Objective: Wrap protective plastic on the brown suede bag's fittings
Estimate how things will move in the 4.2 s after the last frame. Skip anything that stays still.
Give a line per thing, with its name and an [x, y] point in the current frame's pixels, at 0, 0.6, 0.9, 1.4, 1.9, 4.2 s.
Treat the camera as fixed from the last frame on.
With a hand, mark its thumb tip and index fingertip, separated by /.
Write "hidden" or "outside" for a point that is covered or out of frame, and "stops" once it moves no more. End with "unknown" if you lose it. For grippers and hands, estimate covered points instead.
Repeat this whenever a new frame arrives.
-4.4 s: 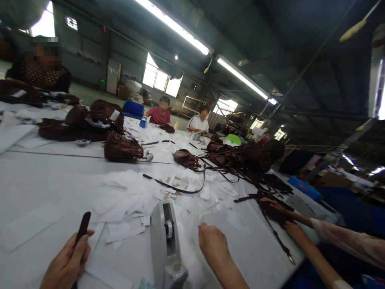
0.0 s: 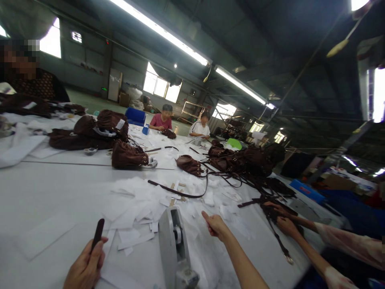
brown suede bag strap: [97, 234] [99, 234] [100, 234] [100, 235] [100, 234] outside
clear protective plastic sleeve: [205, 235] [205, 234] [204, 235] [204, 232] [205, 228] outside
left hand: [104, 242]/[106, 237] [105, 241]/[108, 235] [106, 240]/[108, 236] [106, 240]/[108, 236] [105, 240]/[109, 237] outside
right hand: [202, 215]/[202, 220] [204, 217]/[206, 220] [203, 216]/[204, 220] [202, 213]/[202, 215] [202, 211]/[201, 215] outside

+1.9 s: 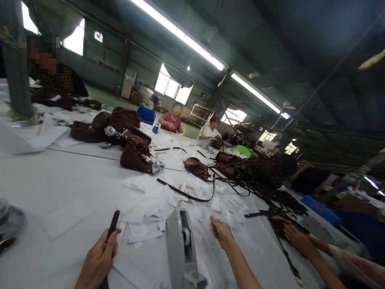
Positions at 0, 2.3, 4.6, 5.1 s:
brown suede bag strap: [113, 226] outside outside outside
clear protective plastic sleeve: [211, 234] outside outside outside
left hand: [119, 232]/[120, 230] outside outside unknown
right hand: [209, 216]/[207, 220] outside outside outside

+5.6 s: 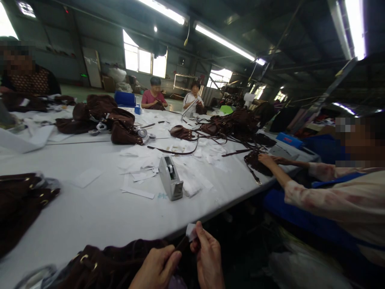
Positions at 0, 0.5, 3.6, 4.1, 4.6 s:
brown suede bag strap: [182, 243] [180, 242] [211, 233] [211, 234] [211, 242]
clear protective plastic sleeve: [191, 232] [185, 234] [223, 234] [225, 230] [225, 234]
left hand: [180, 249]/[172, 267] [179, 246]/[171, 264] [203, 239]/[198, 252] [200, 245]/[198, 259] [201, 251]/[194, 263]
right hand: [198, 222]/[194, 237] [191, 226]/[190, 247] [226, 230]/[222, 242] [228, 228]/[224, 239] [228, 231]/[225, 236]

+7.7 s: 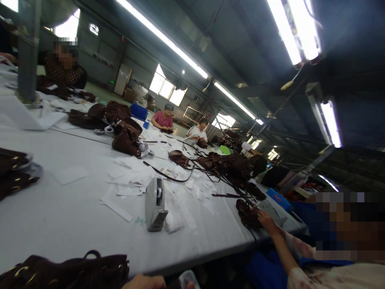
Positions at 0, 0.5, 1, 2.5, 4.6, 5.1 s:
brown suede bag strap: hidden [160, 284] [158, 273] [140, 282] hidden hidden
clear protective plastic sleeve: hidden hidden [180, 266] [159, 259] hidden hidden

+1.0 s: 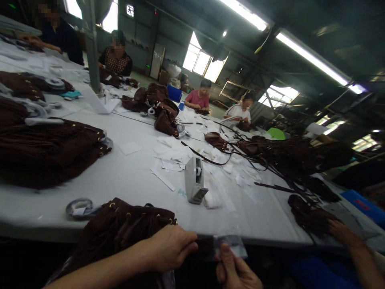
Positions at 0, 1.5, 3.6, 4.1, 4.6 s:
brown suede bag strap: [206, 243] [190, 244] hidden hidden [204, 236]
clear protective plastic sleeve: [229, 246] [206, 232] hidden hidden [210, 237]
left hand: [195, 244]/[188, 253] [170, 242]/[175, 243] unknown
right hand: [214, 243]/[209, 259] [209, 228]/[204, 249] unknown

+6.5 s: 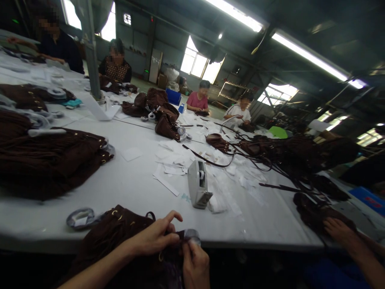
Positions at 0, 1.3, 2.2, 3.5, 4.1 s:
brown suede bag strap: [183, 235] [181, 235] [175, 241] [177, 243] [178, 244]
left hand: [176, 240]/[182, 225] [164, 239]/[166, 244] [163, 244]/[167, 239] [169, 239]/[173, 241] [171, 241]/[172, 244]
right hand: [184, 241]/[179, 253] [185, 225]/[184, 222] [179, 236]/[178, 231] [181, 233]/[180, 230] [180, 233]/[177, 235]

